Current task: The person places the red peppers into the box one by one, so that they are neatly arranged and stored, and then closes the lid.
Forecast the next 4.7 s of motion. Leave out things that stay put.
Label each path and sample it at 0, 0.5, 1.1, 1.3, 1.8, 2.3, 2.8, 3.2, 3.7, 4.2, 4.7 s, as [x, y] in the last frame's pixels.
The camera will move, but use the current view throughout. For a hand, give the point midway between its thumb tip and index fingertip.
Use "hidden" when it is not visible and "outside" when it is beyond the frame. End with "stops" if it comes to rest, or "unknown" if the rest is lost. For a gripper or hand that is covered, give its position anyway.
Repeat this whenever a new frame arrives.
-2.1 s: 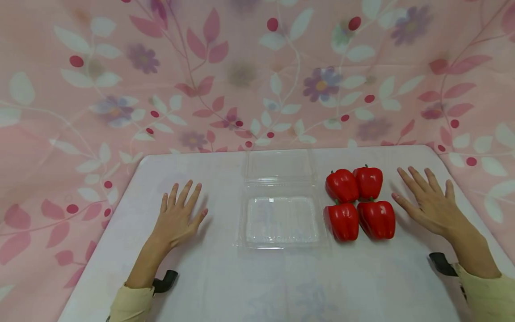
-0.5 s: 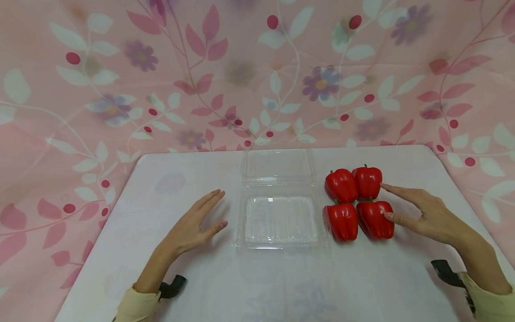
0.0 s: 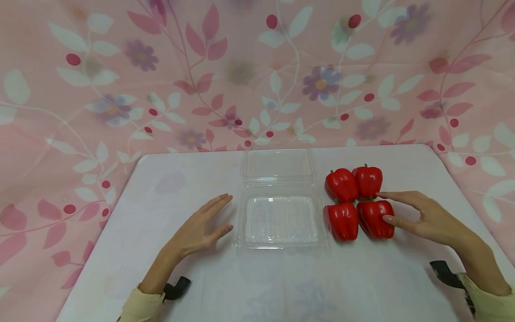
right hand: [383, 209] [382, 212] [382, 213] [383, 214] [384, 215] [385, 215] [386, 216] [386, 217] [384, 219] [385, 221] [390, 217]

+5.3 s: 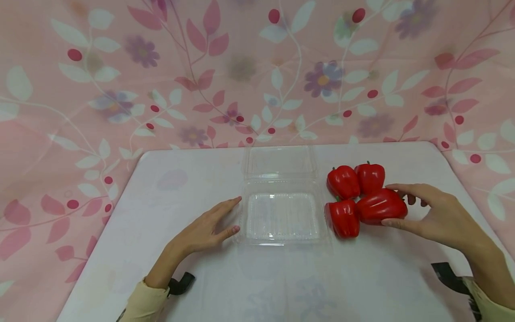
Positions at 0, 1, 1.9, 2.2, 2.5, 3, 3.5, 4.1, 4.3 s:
red bell pepper: [381, 207] [340, 203] [306, 210] [297, 213] [290, 211] [279, 216] [270, 219] [265, 222] [263, 222]
right hand: [387, 208] [347, 204] [310, 212] [300, 214] [292, 212] [280, 217] [271, 220] [265, 223] [264, 223]

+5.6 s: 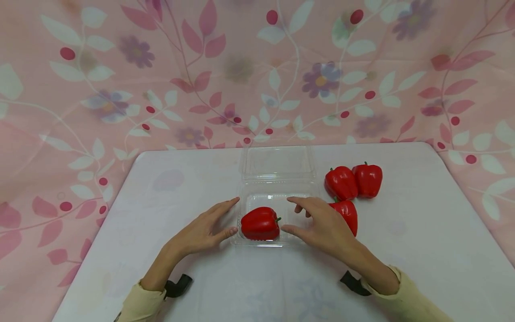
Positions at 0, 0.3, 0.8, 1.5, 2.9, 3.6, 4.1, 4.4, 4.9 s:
right hand: [284, 216] [294, 211] [307, 208] [323, 208] [338, 212] [341, 213] [342, 217] stops

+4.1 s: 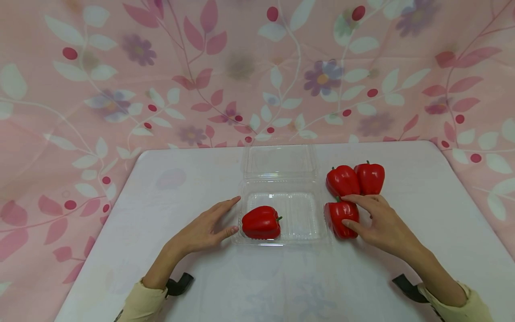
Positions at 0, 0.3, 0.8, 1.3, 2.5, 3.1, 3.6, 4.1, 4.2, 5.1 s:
red bell pepper: [343, 219] [344, 220] [346, 220] [348, 220] [348, 220] [352, 216] [352, 212] [339, 207] [336, 207] [307, 211]
right hand: [344, 216] [344, 216] [346, 216] [346, 216] [352, 223] [359, 219] [361, 215] [350, 210] [345, 210] [315, 213]

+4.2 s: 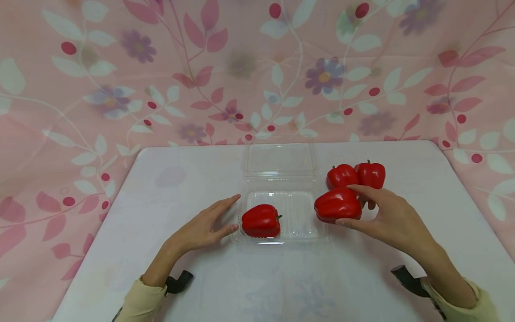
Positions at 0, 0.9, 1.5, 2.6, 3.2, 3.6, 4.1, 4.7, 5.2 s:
red bell pepper: [338, 206] [309, 209] [302, 214] [301, 218] [301, 220] [300, 220] [301, 217] [301, 222] [299, 225]
right hand: [346, 209] [315, 212] [309, 217] [309, 226] [309, 229] [308, 228] [308, 221] [303, 226] [300, 228]

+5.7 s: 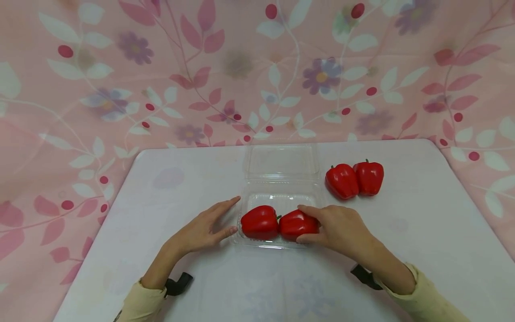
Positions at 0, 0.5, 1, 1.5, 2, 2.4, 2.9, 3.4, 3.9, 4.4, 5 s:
right hand: [298, 227] [305, 219] [324, 204] [343, 191] [360, 181] [362, 177] [365, 174] [367, 175] [372, 177] [376, 176] [379, 180]

